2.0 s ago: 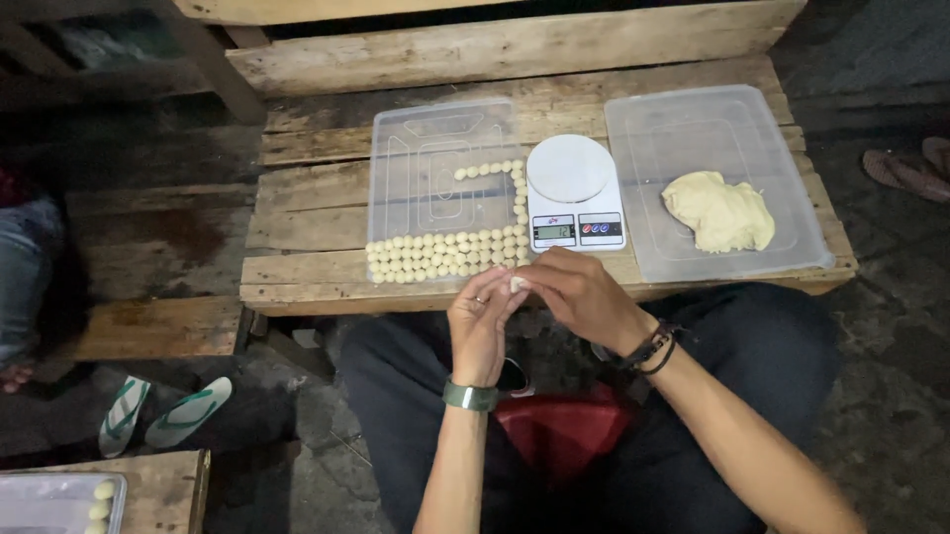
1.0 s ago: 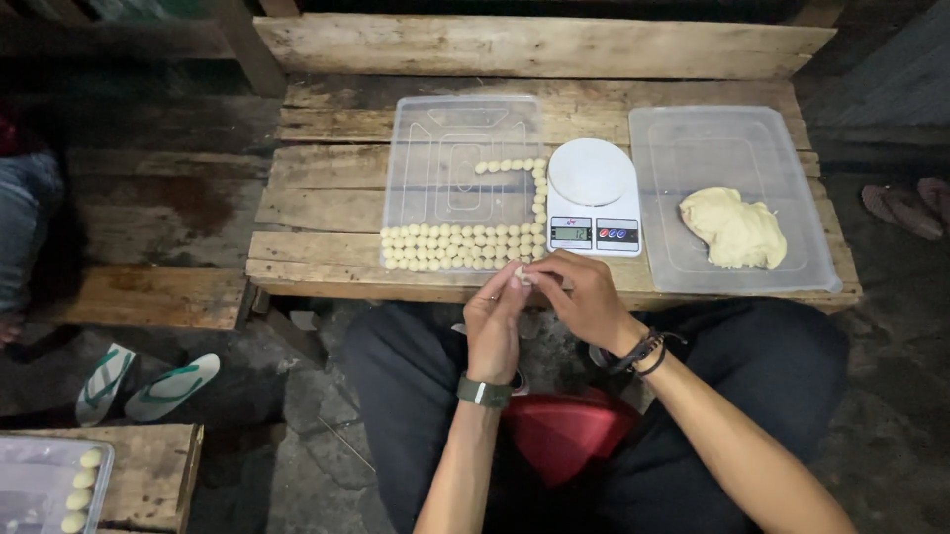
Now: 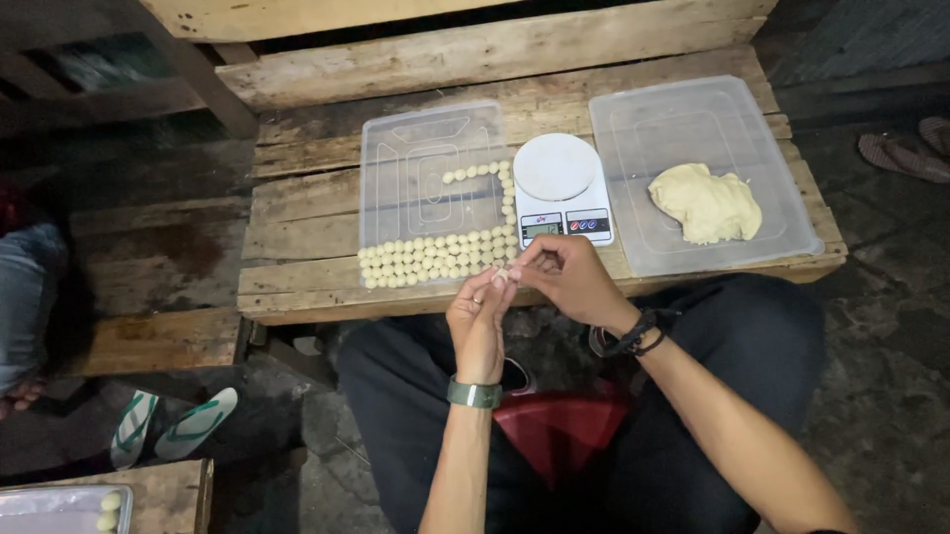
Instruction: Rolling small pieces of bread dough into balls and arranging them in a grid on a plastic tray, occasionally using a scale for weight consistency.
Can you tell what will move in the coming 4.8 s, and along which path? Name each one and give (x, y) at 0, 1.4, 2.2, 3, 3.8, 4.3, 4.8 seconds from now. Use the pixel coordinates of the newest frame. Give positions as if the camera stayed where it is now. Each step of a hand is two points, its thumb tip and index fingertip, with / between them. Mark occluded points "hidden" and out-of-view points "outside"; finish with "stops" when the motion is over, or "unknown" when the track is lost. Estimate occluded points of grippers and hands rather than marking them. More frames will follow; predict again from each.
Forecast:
small dough ball: (505, 276) hidden hidden hidden (434, 178) stops
left hand: (500, 280)/(499, 270) (531, 286)/(552, 260) (467, 334)/(472, 282) (463, 248)/(477, 245) (434, 189)/(437, 174) (422, 185)/(416, 157) (535, 381)/(529, 373)
right hand: (509, 273)/(512, 269) (525, 262)/(523, 228) (438, 300)/(465, 276) (556, 225)/(559, 222) (628, 188)/(632, 186) (645, 182)/(649, 187) (670, 207)/(682, 173)

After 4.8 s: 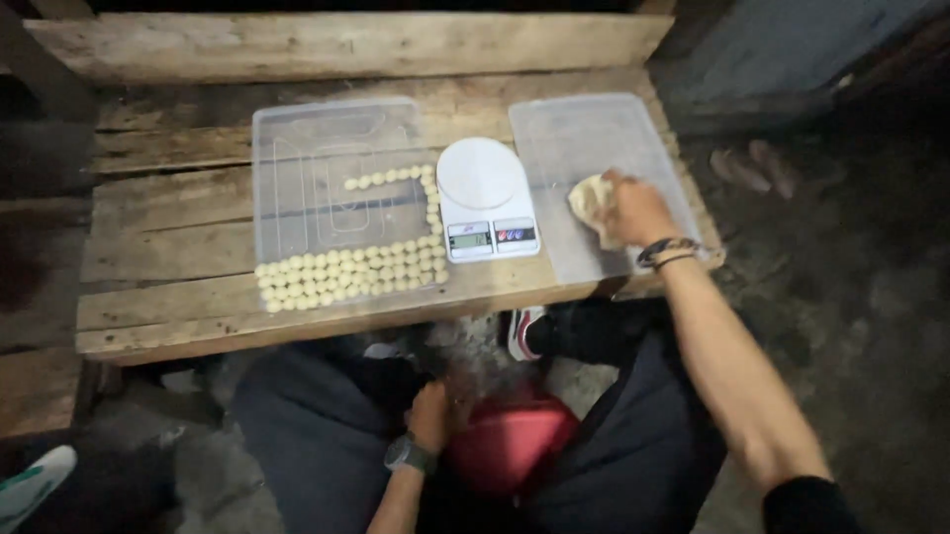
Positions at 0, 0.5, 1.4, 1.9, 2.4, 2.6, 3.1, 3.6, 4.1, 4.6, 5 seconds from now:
small dough ball: hidden hidden (598, 196) (480, 346) (474, 326) (483, 335) (479, 360) hidden hidden hidden hidden
left hand: (472, 394)/(465, 386) (462, 386)/(460, 377) (463, 380)/(461, 381) (473, 338)/(480, 337) (478, 333)/(475, 322) (473, 331)/(475, 325) (493, 356)/(496, 362) (425, 338)/(458, 342) (418, 323)/(462, 281) (411, 408)/(422, 331) (347, 352)/(398, 309)
right hand: (596, 214)/(605, 181) (585, 211)/(588, 207) (595, 197)/(604, 197) (478, 357)/(471, 354) (486, 335)/(490, 336) (485, 349)/(490, 326) (469, 329)/(451, 316) (408, 393)/(398, 316) (429, 367)/(439, 323) (468, 416)/(430, 351) (449, 372)/(418, 355)

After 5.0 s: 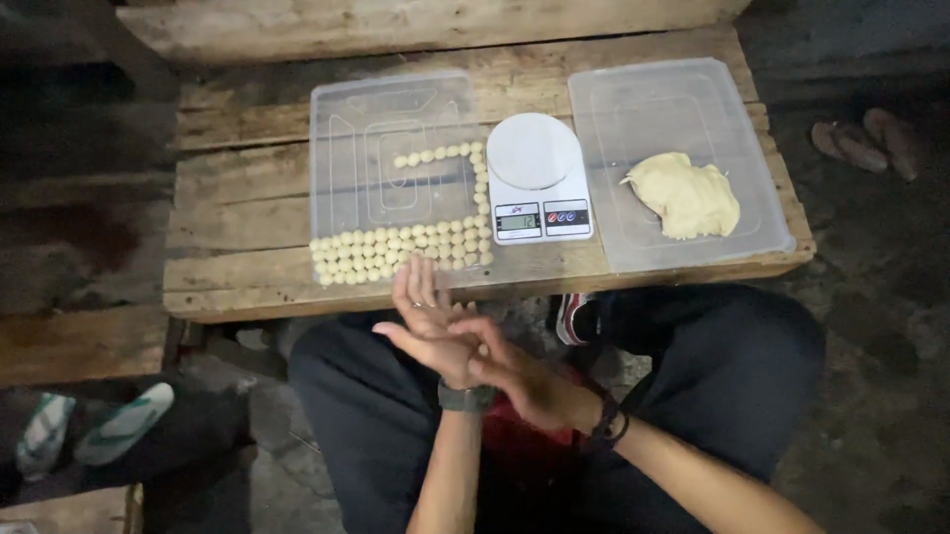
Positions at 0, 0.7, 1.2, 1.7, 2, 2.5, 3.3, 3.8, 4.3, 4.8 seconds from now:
small dough ball: hidden hidden hidden (530, 266) (560, 140) (538, 154) (538, 154) (536, 158) (485, 285) hidden
left hand: (386, 328)/(438, 288) (369, 364)/(459, 282) (460, 323)/(462, 280) (393, 317)/(474, 276) (397, 312)/(461, 269) (466, 326)/(470, 278) (601, 421)/(579, 409) (510, 360)/(506, 354) (471, 272)/(481, 255) (520, 329)/(542, 300)
right hand: (478, 358)/(451, 336) (424, 314)/(422, 245) (473, 272)/(446, 258) (518, 273)/(501, 258) (554, 141)/(541, 129) (546, 157)/(533, 151) (551, 152)/(550, 140) (543, 155)/(538, 150) (485, 293)/(487, 276) (517, 289)/(497, 261)

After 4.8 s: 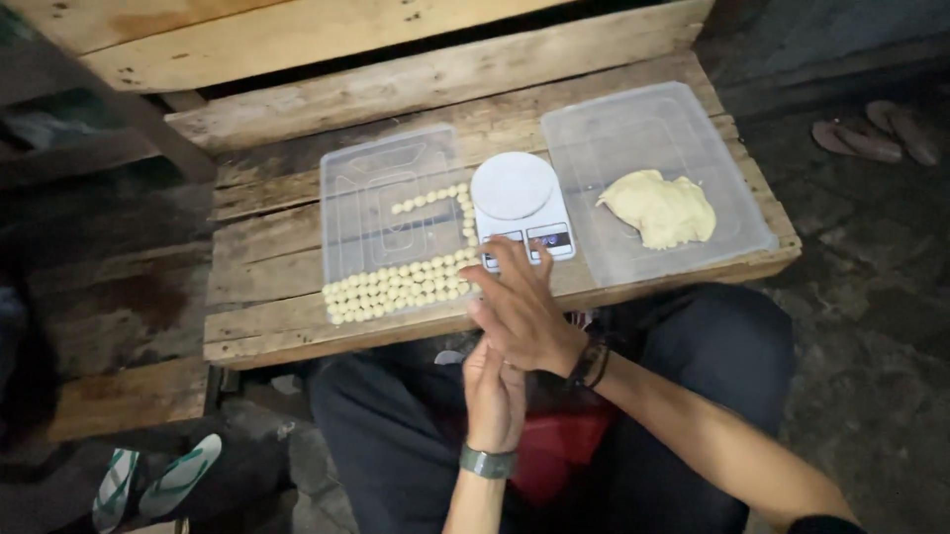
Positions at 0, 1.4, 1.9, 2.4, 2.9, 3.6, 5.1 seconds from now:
small dough ball: hidden hidden hidden (507, 188) (500, 184) (428, 170) (386, 224)
left hand: (490, 338)/(512, 312) (353, 366)/(416, 294) (444, 330)/(469, 292) (506, 195)/(514, 182) (481, 170)/(495, 157) (424, 179)/(428, 161) (375, 209)/(367, 207)
right hand: (474, 300)/(462, 280) (426, 422)/(380, 330) (418, 422)/(381, 331) (589, 148)/(584, 138) (628, 126)/(613, 125) (593, 146)/(591, 141) (570, 159)/(570, 155)

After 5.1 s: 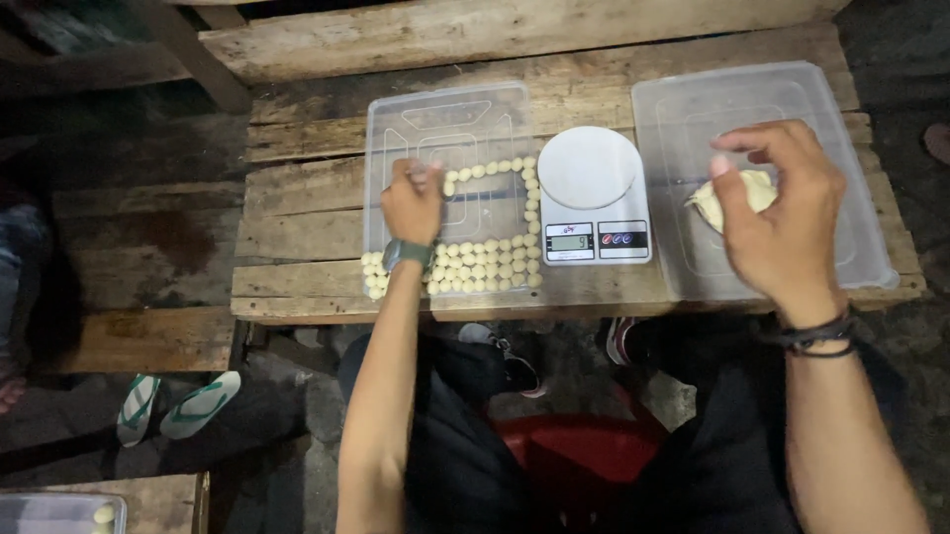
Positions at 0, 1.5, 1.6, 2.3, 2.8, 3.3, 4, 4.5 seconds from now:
small piece of dough: hidden (741, 183) (742, 178) (752, 136) (624, 165) (595, 164) (588, 149) (588, 149)
left hand: (438, 169)/(429, 165) (580, 391)/(580, 381) (582, 391)/(579, 382) (575, 389)/(571, 382) (581, 393)/(581, 380) (571, 386)/(573, 374) (578, 390)/(579, 382) (581, 387)/(581, 373)
right hand: (723, 157)/(721, 151) (735, 189)/(739, 179) (725, 196)/(729, 174) (747, 142)/(739, 137) (626, 172)/(620, 160) (619, 146)/(598, 144) (713, 197)/(710, 192) (713, 137)/(704, 142)

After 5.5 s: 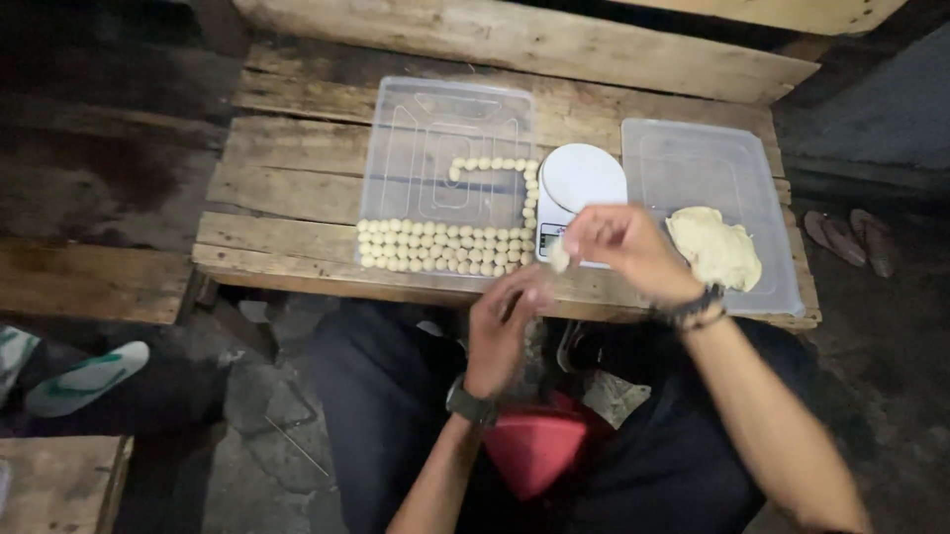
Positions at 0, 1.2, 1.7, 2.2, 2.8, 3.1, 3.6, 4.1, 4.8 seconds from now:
small piece of dough: (560, 257) (577, 293) (544, 279) (541, 294) (565, 300) (560, 307) (564, 294) (535, 298) (592, 342)
left hand: (532, 291)/(538, 276) (562, 289)/(565, 277) (544, 307)/(543, 270) (531, 285)/(536, 273) (559, 308)/(552, 267) (550, 309)/(544, 281) (535, 305)/(547, 276) (530, 295)/(529, 284) (585, 336)/(599, 303)
right hand: (565, 246)/(562, 242) (590, 305)/(591, 286) (554, 298)/(551, 284) (543, 301)/(543, 287) (569, 297)/(564, 295) (583, 296)/(562, 297) (565, 300)/(559, 281) (557, 315)/(541, 275) (602, 302)/(600, 248)

